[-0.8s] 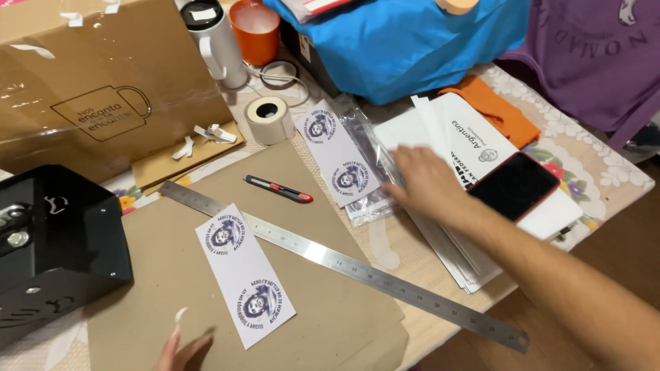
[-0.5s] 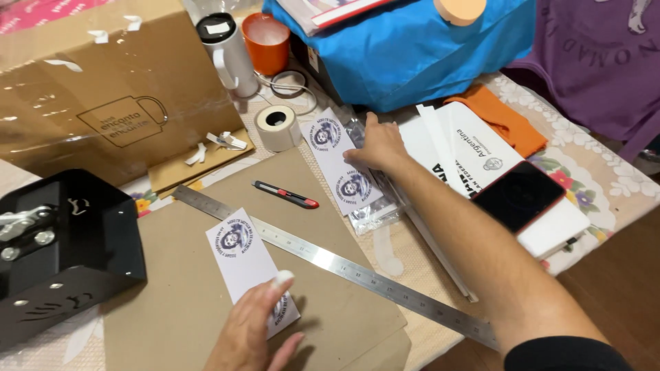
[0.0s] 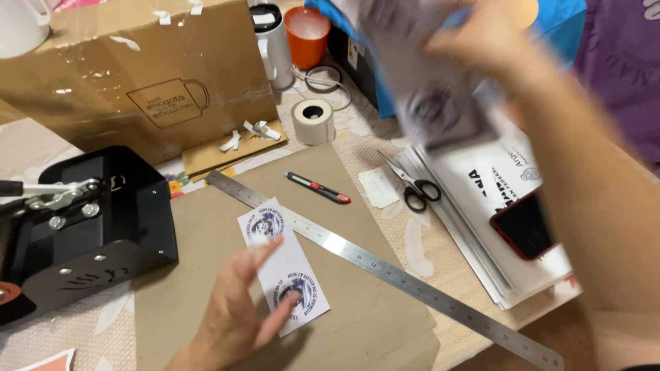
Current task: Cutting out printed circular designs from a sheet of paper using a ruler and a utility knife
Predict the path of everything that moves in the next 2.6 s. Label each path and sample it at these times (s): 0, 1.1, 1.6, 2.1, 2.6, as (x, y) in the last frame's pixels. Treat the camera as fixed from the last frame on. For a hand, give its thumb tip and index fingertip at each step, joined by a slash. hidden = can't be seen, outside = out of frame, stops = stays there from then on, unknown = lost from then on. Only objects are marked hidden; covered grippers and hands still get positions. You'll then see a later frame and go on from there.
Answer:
clear plastic sleeve with printed sheets: (428, 72) (251, 190) (237, 184) (243, 187) (359, 211)
small white card: (378, 188) (373, 185) outside hidden hidden
black-handled scissors: (410, 184) (410, 184) (410, 184) (405, 181) (438, 165)
small strip of white tape: (262, 238) (167, 156) (156, 149) (154, 150) hidden
left hand: (297, 294)/(250, 256) (235, 210)/(174, 174) (220, 198)/(167, 169) (224, 201)/(164, 171) (348, 209)/(295, 173)
right hand: (431, 50)/(426, 39) (374, 194)/(390, 176) outside (391, 176)/(406, 165) (431, 190)/(443, 171)

